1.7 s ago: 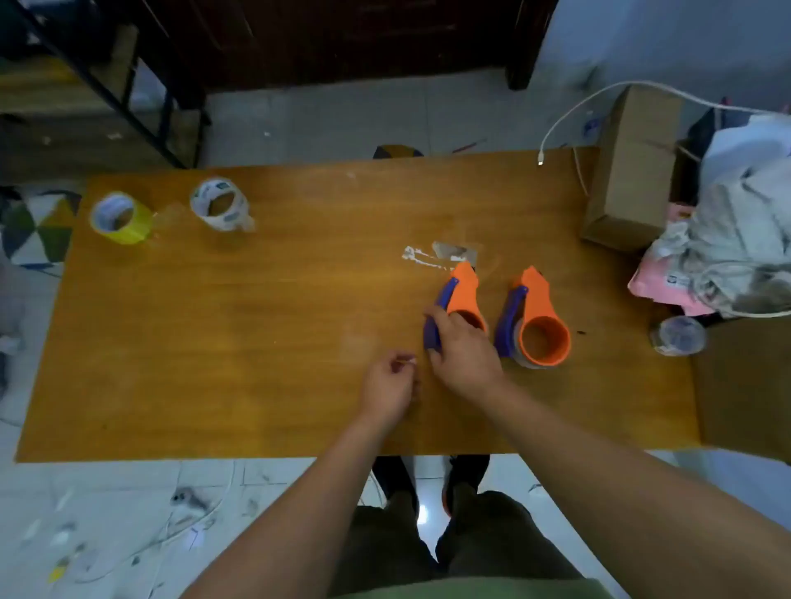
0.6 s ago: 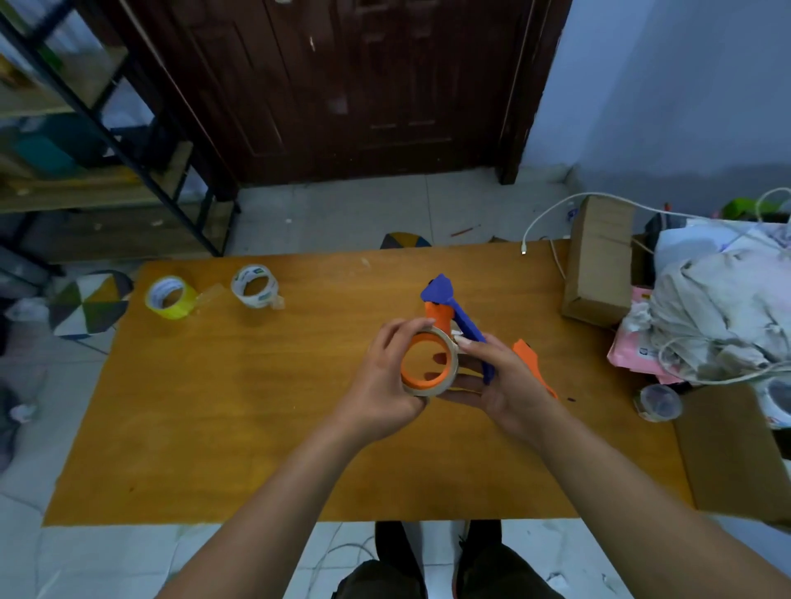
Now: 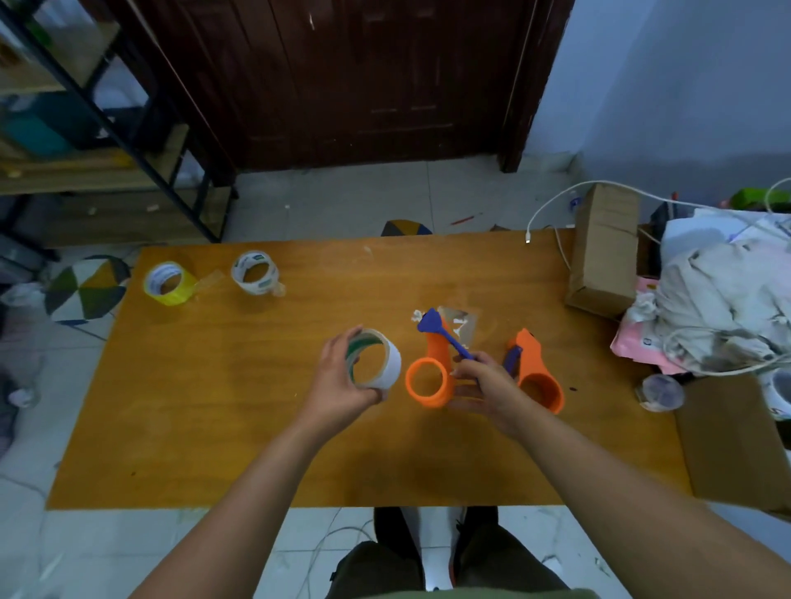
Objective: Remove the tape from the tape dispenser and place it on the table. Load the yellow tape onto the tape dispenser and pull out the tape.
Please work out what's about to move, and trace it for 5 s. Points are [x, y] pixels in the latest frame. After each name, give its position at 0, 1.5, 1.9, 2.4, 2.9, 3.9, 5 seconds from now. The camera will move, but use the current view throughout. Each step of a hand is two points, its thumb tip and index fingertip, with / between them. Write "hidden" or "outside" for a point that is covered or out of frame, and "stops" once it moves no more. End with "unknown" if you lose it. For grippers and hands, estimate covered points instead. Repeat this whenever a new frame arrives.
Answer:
orange and blue tape dispenser: [436, 358] [470, 370] stops
white tape roll with green core: [373, 361] [188, 342] [122, 348] [150, 345] stops
yellow tape roll: [169, 284] [169, 284] [169, 284] [169, 284] [166, 275] [124, 280] [251, 276]
left hand: [389, 397]/[364, 327] [210, 364]/[169, 307] [134, 372]/[114, 318] [168, 365]/[143, 319] [168, 292]/[171, 262] [108, 292]/[105, 282] [232, 277]/[236, 264]
right hand: [453, 375]/[452, 364] [247, 321]/[263, 297] [134, 341]/[159, 318] [149, 335]/[168, 317] [151, 319]/[169, 302] [113, 260]/[124, 275] [231, 260]/[242, 271]

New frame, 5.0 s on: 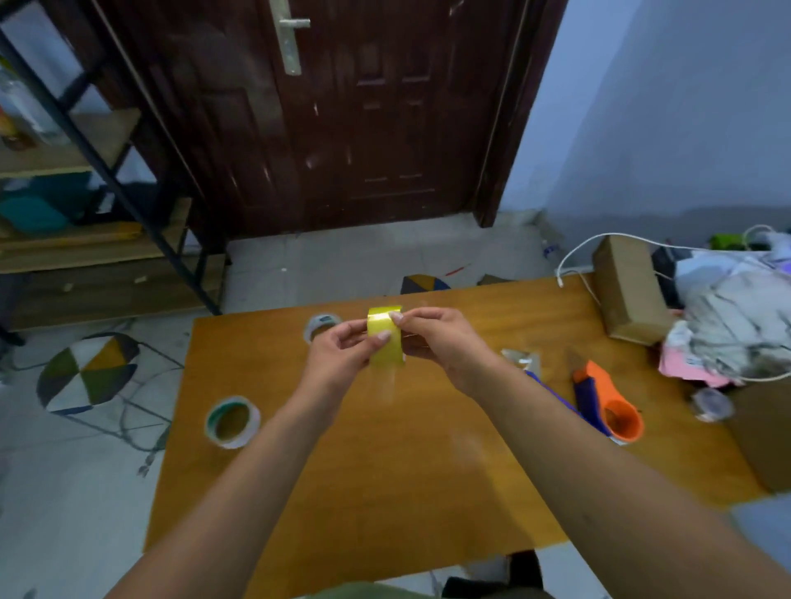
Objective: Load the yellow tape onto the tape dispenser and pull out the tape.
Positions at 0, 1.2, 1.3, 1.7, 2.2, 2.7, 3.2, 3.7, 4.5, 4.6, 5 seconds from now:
orange and blue tape dispenser: [546, 389] [525, 409] [520, 403] [533, 338] [549, 291] [546, 276] [533, 261] [559, 247] [579, 255] [583, 256] [579, 263]
yellow tape roll: [386, 335] [493, 416] [495, 410] [523, 344] [537, 300] [531, 298] [543, 286] [564, 272] [623, 288] [628, 291] [624, 296]
left hand: [386, 336]/[382, 324] [510, 411]/[494, 405] [514, 405]/[495, 399] [550, 352]/[543, 338] [585, 316]/[577, 293] [569, 323]/[562, 283] [600, 317]/[542, 289] [556, 310]/[552, 301] [515, 233]/[522, 232] [529, 219]/[527, 219] [569, 187]/[538, 195]
right hand: [393, 320]/[391, 330] [549, 414]/[553, 404] [544, 403]/[550, 393] [549, 349]/[548, 339] [575, 293]/[554, 296] [587, 265]/[550, 279] [597, 243]/[543, 263] [620, 228]/[566, 246] [644, 257]/[598, 265] [644, 262]/[606, 269] unknown

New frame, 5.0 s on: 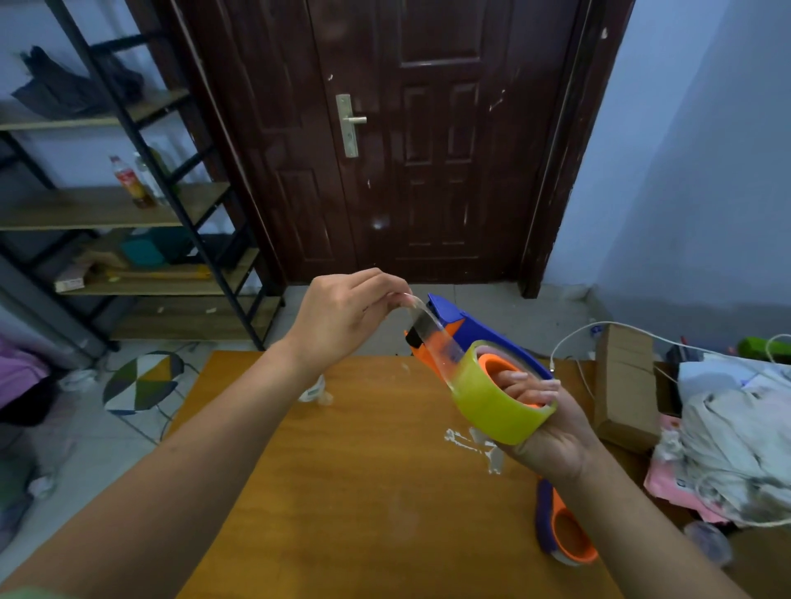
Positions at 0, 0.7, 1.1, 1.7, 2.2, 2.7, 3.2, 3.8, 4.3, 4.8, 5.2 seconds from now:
orange and blue tape dispenser: [481, 352] [474, 364] [465, 361] hidden hidden hidden [454, 400] [430, 418] [442, 415] [463, 403] [467, 426]
yellow tape roll: [508, 389] [505, 398] [499, 396] hidden hidden hidden [492, 432] [453, 458] [450, 464] [460, 461] [468, 487]
left hand: [406, 285]/[401, 287] [393, 372]/[411, 380] [411, 377]/[412, 378] [418, 345]/[413, 340] [421, 364]/[409, 366] [402, 380]/[381, 376] [372, 371]/[370, 369] [365, 317]/[369, 303] [441, 345]/[419, 287] [458, 406]/[464, 393] [463, 466]/[468, 445]

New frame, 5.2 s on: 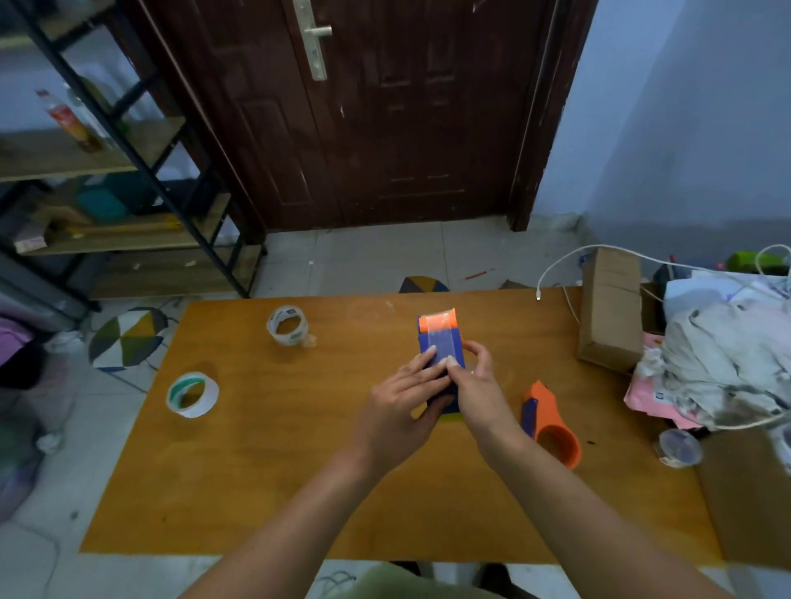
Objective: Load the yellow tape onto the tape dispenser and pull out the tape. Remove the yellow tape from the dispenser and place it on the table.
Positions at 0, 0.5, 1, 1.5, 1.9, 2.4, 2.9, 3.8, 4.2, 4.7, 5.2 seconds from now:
orange and blue tape dispenser: [442, 353] [466, 393] [458, 394] [462, 409] stops
orange and blue tape dispenser: [549, 426] [549, 426] [549, 426] [551, 408] [551, 403] [540, 380] [525, 305] [506, 296] [514, 327] [521, 380] [518, 401]
yellow tape roll: [450, 414] [458, 421] [464, 426] [469, 431] stops
thin clear tape roll: [553, 462] [553, 462] [553, 462] [541, 446] [532, 433] [520, 416] [487, 332] [483, 327] [477, 329] [490, 367] [479, 393]
left hand: [444, 395]/[450, 374] [458, 447]/[455, 415] [447, 445]/[435, 420] [441, 449]/[427, 427] [461, 448]/[451, 433] [503, 425]/[495, 414] [531, 358]/[485, 303] [520, 356]/[479, 284] [510, 354]/[469, 302] [528, 390]/[470, 332] [514, 410]/[464, 365]
right hand: [450, 361]/[456, 344] [460, 405]/[484, 399] [447, 411]/[480, 397] [529, 467]/[530, 402] [530, 456]/[518, 403] [518, 416]/[517, 378] [533, 356]/[525, 305] [510, 305]/[494, 312] [515, 335]/[514, 333] [528, 389]/[528, 378] [534, 408]/[532, 394]

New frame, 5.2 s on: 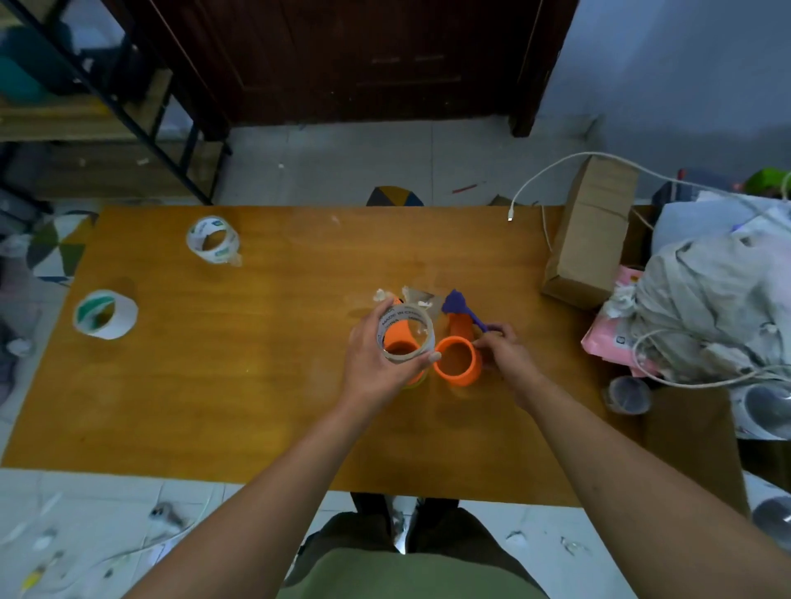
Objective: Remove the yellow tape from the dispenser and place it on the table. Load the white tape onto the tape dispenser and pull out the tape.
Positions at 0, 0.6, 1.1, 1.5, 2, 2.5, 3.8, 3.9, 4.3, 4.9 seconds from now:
thin clear tape roll: [405, 333] [368, 322] [219, 302] [115, 292] [183, 316] [193, 328] stops
white tape roll with printed logos: [213, 240] [213, 240] [213, 240] [213, 240] [213, 240] [213, 240] [141, 223] [134, 219] [186, 213] [365, 232]
left hand: [441, 355]/[394, 300] [405, 348]/[356, 285] [247, 320]/[204, 273] [125, 309]/[100, 260] [188, 335]/[174, 286] [192, 271]/[181, 239] [77, 249]/[79, 242] [62, 254]/[68, 245] [65, 283]/[95, 273] [369, 258]/[367, 257]
right hand: [477, 348]/[479, 333] [438, 309]/[440, 288] [280, 290]/[279, 285] [128, 271]/[140, 259] [164, 280]/[177, 265] [199, 275]/[209, 264] [86, 211]/[95, 212] [75, 202]/[79, 203] [117, 190]/[130, 197] [353, 206]/[362, 215]

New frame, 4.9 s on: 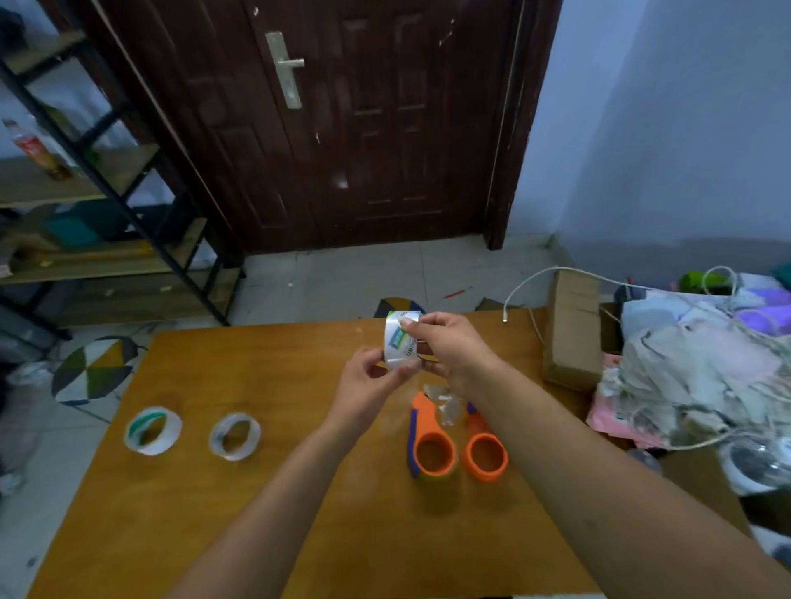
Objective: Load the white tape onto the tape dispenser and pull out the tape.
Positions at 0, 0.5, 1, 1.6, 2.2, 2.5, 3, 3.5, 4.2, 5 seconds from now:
orange and blue tape dispenser: [483, 445] [483, 445] [483, 433] [479, 397] [459, 327] [452, 319] [439, 288] [456, 277] [449, 298] [433, 317]
white tape roll with printed logos: [402, 340] [441, 374] [446, 414] [454, 402] [416, 334] [414, 326] [426, 313] [443, 303] [480, 329] [472, 343]
left hand: [419, 359]/[414, 359] [454, 389]/[452, 380] [458, 432]/[460, 425] [460, 425]/[459, 400] [430, 354]/[432, 330] [435, 335]/[428, 300] [432, 352]/[424, 304] [412, 336]/[408, 330] [326, 295]/[321, 288] [390, 344]/[390, 339]
right hand: [403, 323]/[406, 328] [473, 357]/[477, 368] [491, 452]/[499, 432] [471, 414]/[474, 421] [459, 342]/[449, 342] [453, 332]/[442, 331] [456, 294]/[431, 294] [478, 274]/[449, 280] [476, 296]/[477, 302] [472, 309]/[461, 315]

